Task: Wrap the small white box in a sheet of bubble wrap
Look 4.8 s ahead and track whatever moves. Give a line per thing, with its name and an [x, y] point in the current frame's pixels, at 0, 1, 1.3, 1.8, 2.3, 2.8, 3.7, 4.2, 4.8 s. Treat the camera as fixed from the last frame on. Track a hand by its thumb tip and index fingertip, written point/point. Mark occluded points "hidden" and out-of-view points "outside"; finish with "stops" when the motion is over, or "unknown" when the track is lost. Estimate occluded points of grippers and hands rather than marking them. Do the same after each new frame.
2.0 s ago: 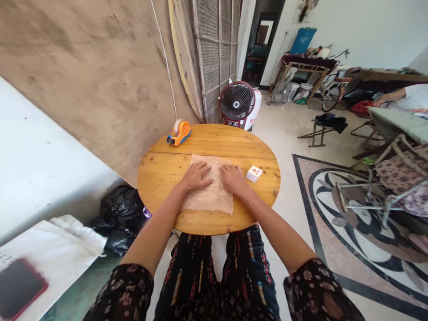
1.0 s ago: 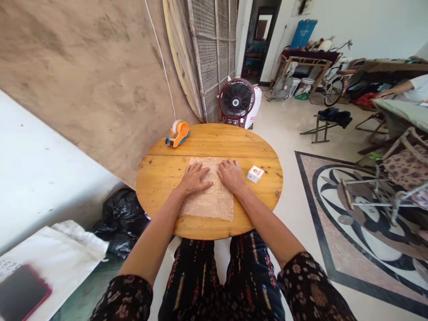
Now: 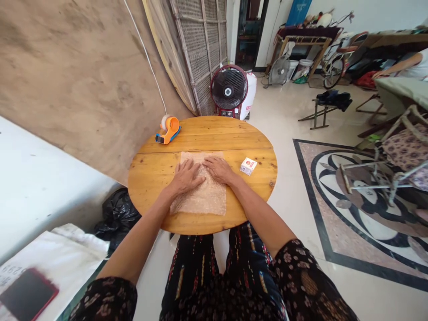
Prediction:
left hand: [204, 178]/[200, 165] [211, 199]/[214, 188] [207, 189]/[210, 178] [199, 180]/[199, 171] [200, 182]/[198, 171] [198, 182]/[198, 171] [201, 186]/[206, 173] [205, 190]/[206, 174] [205, 190]/[205, 171]
right hand: [207, 168]/[202, 164] [206, 168]/[202, 164] [207, 168]/[202, 164] [209, 166]/[205, 161] [206, 178]/[205, 164] [214, 180]/[208, 165] [216, 177]/[208, 165] unknown

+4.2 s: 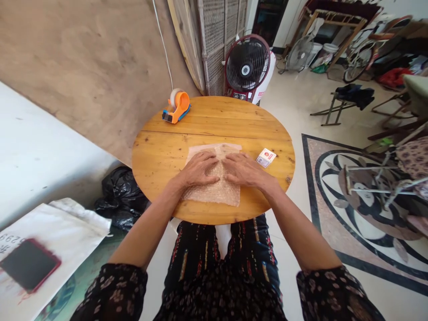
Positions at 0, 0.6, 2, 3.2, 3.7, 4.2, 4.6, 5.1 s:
small white box with red label: [266, 158] hidden [216, 164] stops
sheet of bubble wrap: [213, 175] [212, 176] [212, 176] [212, 176] [212, 176] [209, 177] [207, 165] [208, 159]
left hand: [219, 179]/[220, 162] [218, 179]/[219, 159] [205, 171]/[213, 143] [200, 170]/[213, 149] [206, 171]/[216, 157] [211, 173]/[214, 159] [210, 170]/[217, 160] [204, 162]/[211, 155]

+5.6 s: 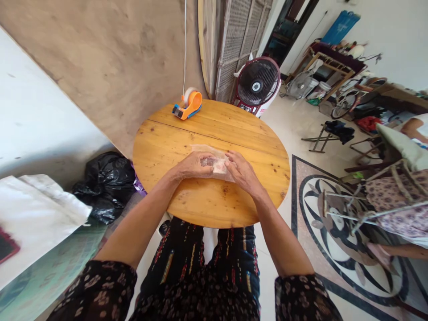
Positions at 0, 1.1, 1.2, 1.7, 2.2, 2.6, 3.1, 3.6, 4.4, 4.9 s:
right hand: [226, 163]/[223, 156] [226, 182]/[228, 179] [224, 183]/[223, 172] [223, 168]/[220, 165] [225, 165]/[223, 168] [225, 166]/[226, 170] [224, 166]/[226, 170] [225, 167]/[224, 171] [225, 167]/[221, 166] [226, 169]/[218, 171]

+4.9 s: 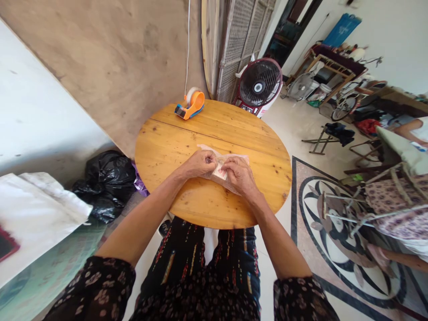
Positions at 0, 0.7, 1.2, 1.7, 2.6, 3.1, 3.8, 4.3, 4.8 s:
sheet of bubble wrap: [220, 168] [218, 167] [215, 166] [215, 167] [217, 165] [221, 163] [223, 166] [225, 168] [228, 173]
left hand: [214, 165]/[214, 166] [212, 163]/[208, 165] [200, 165]/[192, 169] [204, 170]/[197, 171] [210, 164]/[207, 165] [219, 165]/[216, 167] [220, 173]/[223, 174] [219, 174]/[216, 180] [218, 174]/[215, 179]
right hand: [229, 169]/[221, 172] [223, 172]/[220, 170] [223, 171]/[218, 171] [224, 171]/[218, 172] [223, 171]/[218, 171] [223, 171]/[217, 171] [225, 170]/[219, 172] [226, 171]/[222, 165] [242, 174]/[238, 171]

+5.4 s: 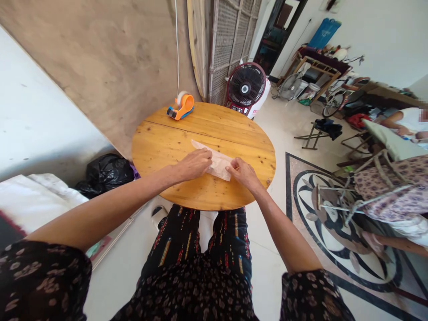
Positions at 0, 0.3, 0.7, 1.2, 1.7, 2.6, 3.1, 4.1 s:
sheet of bubble wrap: [217, 163] [218, 163] [217, 163] [217, 162] [219, 162] [214, 156] [212, 152] [210, 149]
left hand: [207, 164]/[205, 167] [207, 165]/[206, 167] [207, 165]/[206, 167] [207, 164]/[206, 168] [206, 165]/[206, 168] [207, 165]/[208, 168] [209, 166]/[208, 168] [210, 170]/[215, 161]
right hand: [228, 168]/[232, 168] [229, 169]/[231, 166] [224, 168]/[224, 161] [227, 164]/[229, 170] [227, 166]/[228, 167] [216, 155]/[220, 153] [212, 152]/[217, 150] [218, 159]/[213, 145]

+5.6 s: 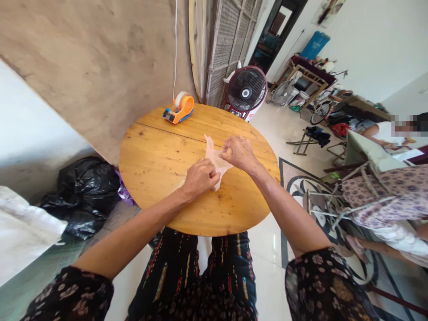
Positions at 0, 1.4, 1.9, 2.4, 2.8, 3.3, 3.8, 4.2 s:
left hand: [215, 173]/[210, 180] [218, 175]/[226, 154] [219, 175]/[225, 161] [218, 175]/[223, 166] [218, 174]/[222, 168] [218, 172]/[221, 168] [219, 172]/[222, 168] [219, 173]/[222, 164]
right hand: [223, 153]/[224, 154] [226, 154]/[230, 155] [226, 153]/[230, 154] [225, 151]/[228, 154] [222, 150]/[224, 151] [226, 149]/[227, 152] [230, 148]/[234, 151] [223, 150]/[223, 146]

